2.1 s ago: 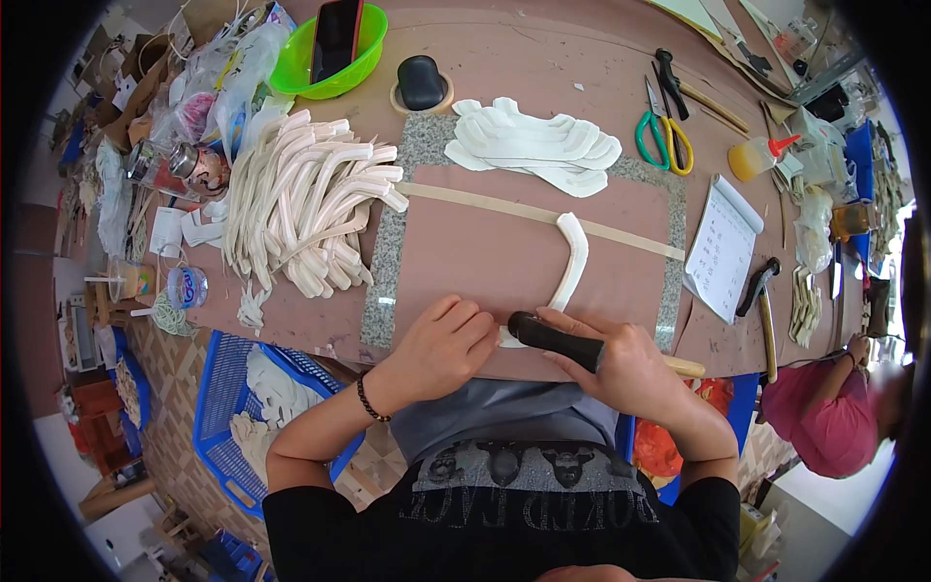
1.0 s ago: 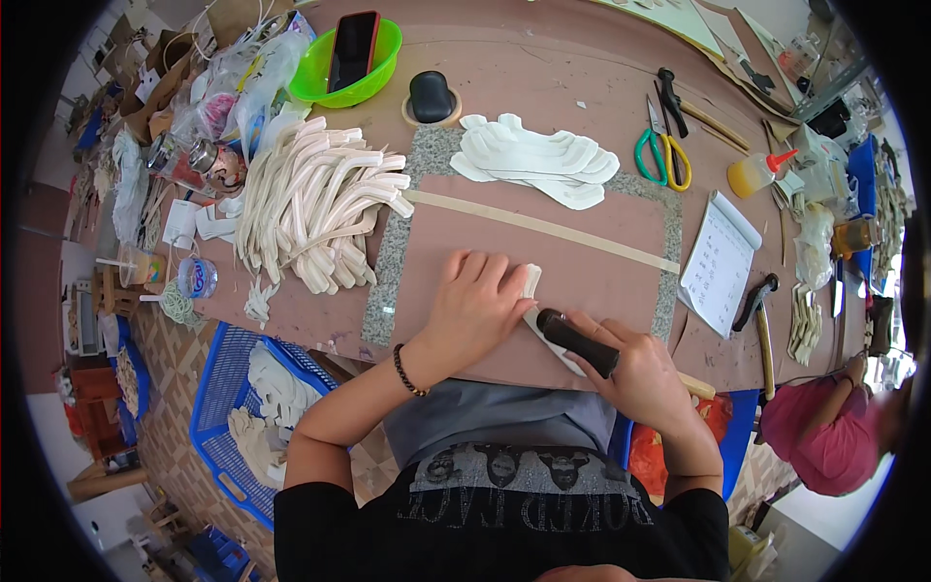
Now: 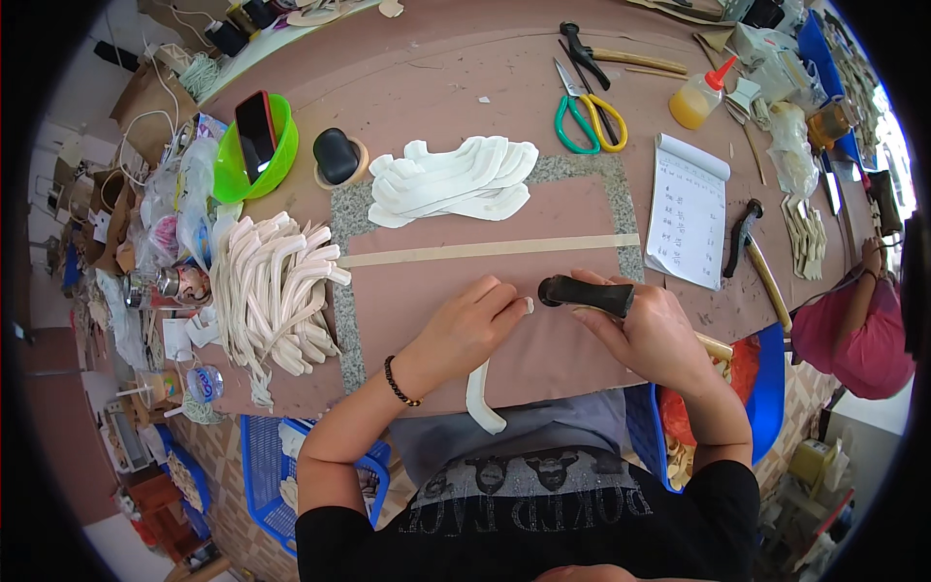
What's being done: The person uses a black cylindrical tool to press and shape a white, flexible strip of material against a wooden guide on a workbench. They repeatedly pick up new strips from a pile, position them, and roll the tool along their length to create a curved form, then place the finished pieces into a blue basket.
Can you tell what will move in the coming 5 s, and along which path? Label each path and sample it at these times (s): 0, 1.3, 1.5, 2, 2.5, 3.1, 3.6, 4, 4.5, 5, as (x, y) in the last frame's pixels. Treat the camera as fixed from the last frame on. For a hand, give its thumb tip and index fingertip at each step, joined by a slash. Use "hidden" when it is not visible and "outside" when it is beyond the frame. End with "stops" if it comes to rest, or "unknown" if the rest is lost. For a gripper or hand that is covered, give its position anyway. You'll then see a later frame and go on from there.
black-headed hammer with wooden handle: (599, 297) (560, 299) (555, 297) (541, 303) (535, 302) (530, 304) (535, 300) (561, 307) (548, 311) (554, 309)
curved white strip: (479, 372) (479, 372) (478, 379) (477, 384) (483, 370) (496, 319) (501, 316) (504, 326) stops
left hand: (508, 321)/(522, 304) (497, 326)/(505, 314) (494, 327)/(498, 315) (488, 332)/(496, 319) (489, 333)/(491, 319) (492, 338)/(490, 323) (493, 338)/(494, 324) (493, 327)/(497, 317) (483, 348)/(498, 325) (472, 360)/(491, 330)
right hand: (580, 317)/(577, 283) (559, 315)/(539, 274) (549, 313)/(533, 273) (533, 319)/(523, 277) (532, 319)/(519, 276) (531, 320)/(516, 281) (533, 316)/(512, 276) (553, 325)/(540, 283) (545, 329)/(536, 287) (549, 323)/(520, 283)

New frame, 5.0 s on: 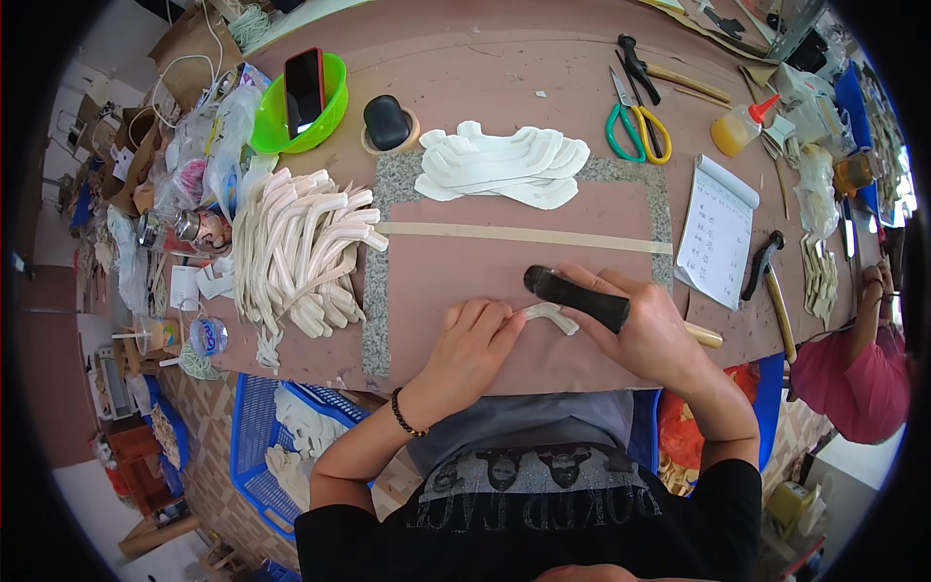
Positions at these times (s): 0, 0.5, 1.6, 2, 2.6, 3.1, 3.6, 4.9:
black-headed hammer with wooden handle: (591, 303) (567, 321) (551, 311) (564, 331) (536, 326) (527, 325) (534, 325) (521, 334)
curved white strip: (529, 313) (516, 319) (496, 325) (524, 331) (499, 334) (494, 335) (503, 331) (489, 345)
left hand: (497, 345)/(522, 317) (481, 355)/(500, 327) (470, 347)/(477, 332) (480, 344)/(495, 330) (477, 342)/(481, 330) (475, 342)/(475, 328) (475, 358)/(483, 333) (477, 355)/(476, 337)
right hand: (583, 316)/(562, 272) (574, 325)/(540, 284) (559, 329)/(525, 289) (570, 342)/(541, 295) (534, 341)/(520, 302) (527, 342)/(513, 304) (525, 340)/(509, 300) (521, 346)/(504, 310)

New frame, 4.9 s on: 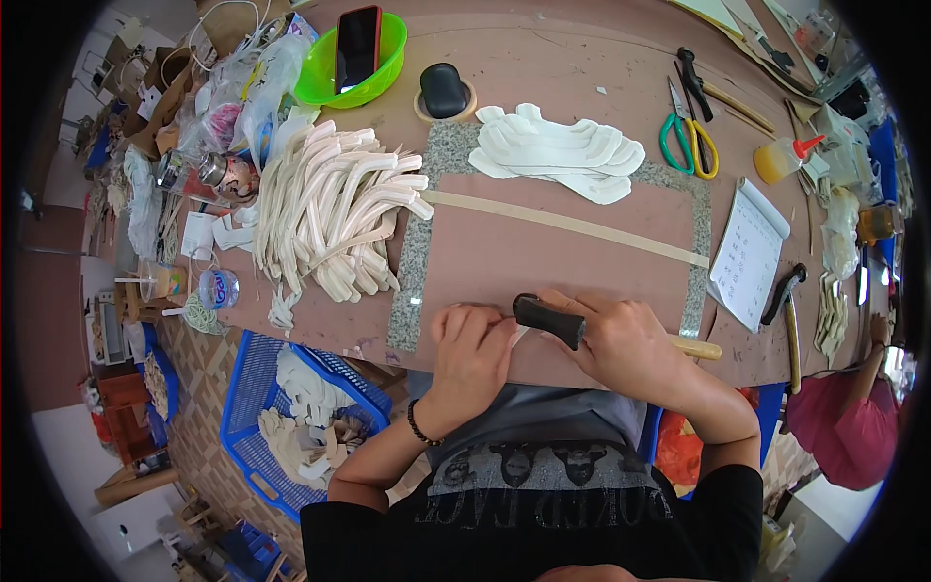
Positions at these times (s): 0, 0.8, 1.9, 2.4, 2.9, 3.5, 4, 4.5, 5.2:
black-headed hammer with wooden handle: (560, 324) (559, 322) (570, 338) (579, 307) (654, 265) (648, 263) (643, 265) (637, 263) (680, 291)
curved white strip: (521, 332) (520, 332) (516, 335) (542, 322) (517, 287) (341, 199) hidden hidden hidden
curved white strip: hidden hidden hidden hidden hidden hidden hidden (551, 140) (506, 270)
left hand: (507, 340)/(510, 322) (502, 349)/(511, 331) (524, 375)/(514, 346) (530, 371)/(522, 347) (475, 301)/(469, 287) (313, 231)/(312, 233) (515, 179)/(508, 159) (543, 163)/(537, 159) (564, 344)/(560, 318)
right hand: (558, 337)/(547, 297) (563, 328)/(539, 287) (557, 346)/(529, 299) (569, 329)/(562, 290) (631, 287)/(640, 286) (628, 293)/(632, 276) (623, 288)/(627, 286) (617, 290)/(628, 294) (656, 310)/(663, 273)

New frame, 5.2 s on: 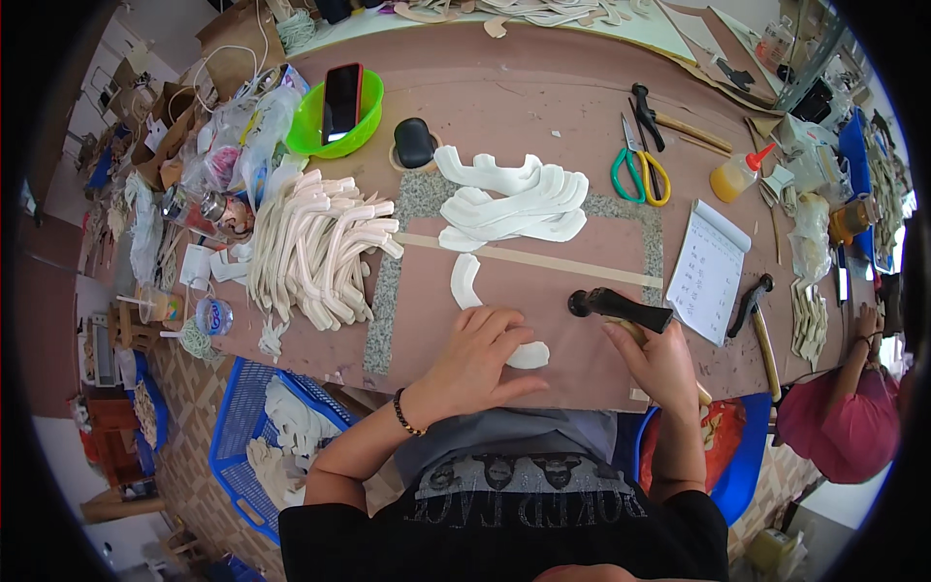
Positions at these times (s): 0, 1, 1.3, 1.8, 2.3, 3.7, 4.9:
black-headed hammer with wooden handle: (630, 310) (601, 327) (604, 319) (594, 314) (570, 350) (592, 315) (541, 379)
curved white strip: (468, 301) (457, 329) (465, 331) (460, 343) (446, 346) (542, 324) (498, 361)
left hand: (524, 367)/(519, 343) (534, 342)/(536, 324) (533, 352)/(537, 327) (524, 361)/(530, 336) (510, 362)/(522, 340) (523, 358)/(530, 327) (474, 382)/(486, 361)
right hand: (607, 329)/(613, 296) (580, 347)/(585, 314) (576, 334)/(578, 298) (579, 334)/(573, 290) (573, 352)/(557, 303) (594, 333)/(575, 282) (545, 373)/(523, 325)

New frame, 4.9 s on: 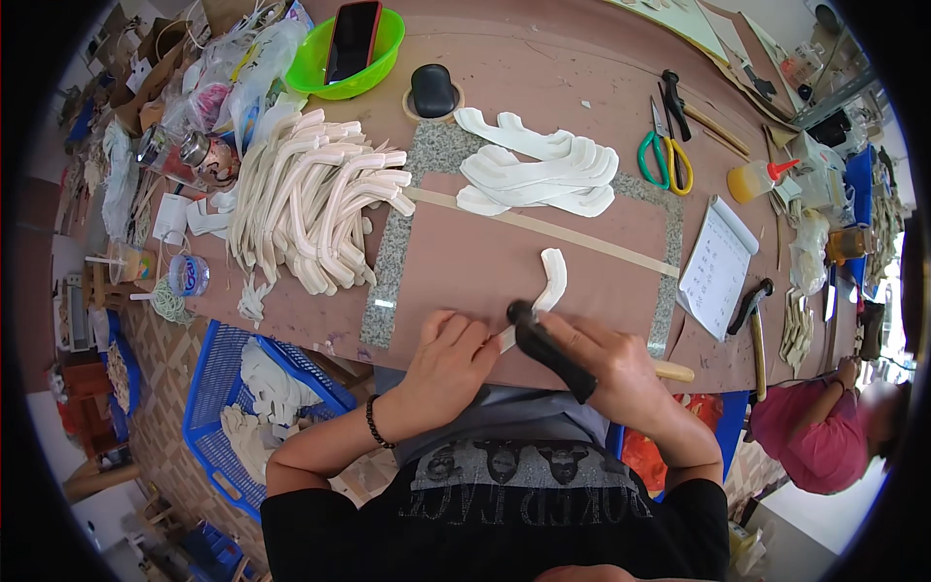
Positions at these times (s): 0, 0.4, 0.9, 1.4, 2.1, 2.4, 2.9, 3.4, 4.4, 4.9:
black-headed hammer with wooden handle: (560, 362) (590, 349) (583, 368) (579, 363) (544, 351) (544, 342) (623, 348) (633, 323) (634, 306) (619, 295)
curved white strip: (509, 338) (561, 294) (563, 291) (559, 295) (556, 293) (556, 292) (516, 355) (524, 337) (510, 345) (509, 353)
left hand: (481, 359)/(496, 336) (520, 355)/(530, 337) (496, 364)/(513, 341) (479, 357)/(499, 337) (503, 375)/(508, 358) (503, 375)/(507, 355) (546, 311)/(560, 298) (555, 293)/(563, 282) (547, 309)/(565, 293) (536, 309)/(556, 292)
right hand: (562, 355)/(547, 303) (598, 346)/(582, 296) (585, 363)/(570, 316) (574, 368)/(559, 319) (553, 363)/(526, 316) (552, 346)/(527, 305) (612, 361)/(606, 317) (616, 333)/(619, 293) (630, 318)/(624, 270) (609, 313)/(608, 272)

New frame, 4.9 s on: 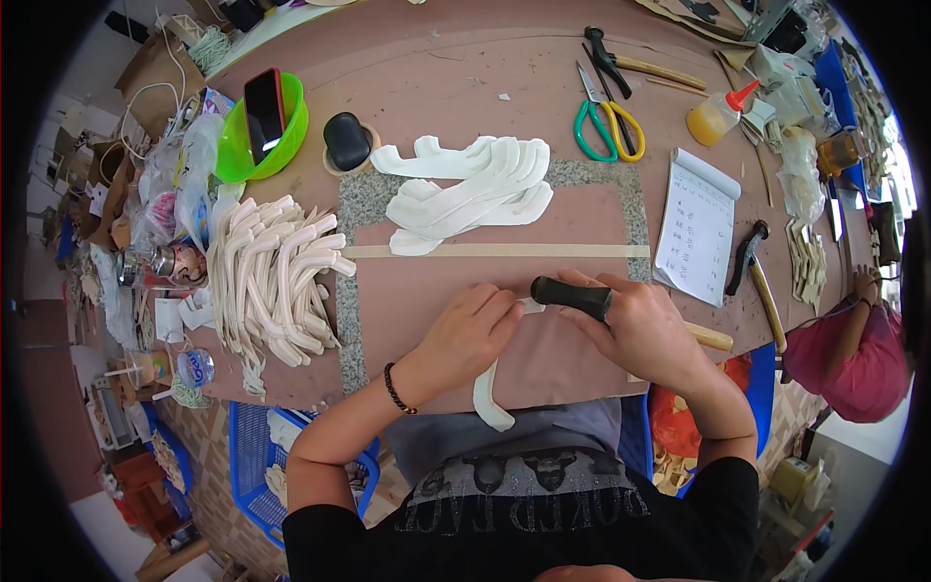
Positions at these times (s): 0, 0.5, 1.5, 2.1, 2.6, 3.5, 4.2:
black-headed hammer with wooden handle: (580, 298) (565, 299) (548, 301) (545, 303) (567, 304) (551, 305) (528, 344)
curved white strip: (484, 378) (493, 360) (495, 360) (498, 362) (508, 326) (503, 327) (483, 341)
left hand: (504, 328)/(518, 308) (507, 322)/(508, 312) (498, 324)/(495, 309) (498, 330)/(497, 315) (503, 330)/(508, 319) (484, 354)/(497, 331) (472, 375)/(481, 347)
right hand: (573, 320)/(564, 276) (572, 317)/(549, 274) (550, 316)/(536, 278) (546, 318)/(530, 282) (565, 318)/(547, 274) (556, 328)/(533, 285) (535, 344)/(503, 307)

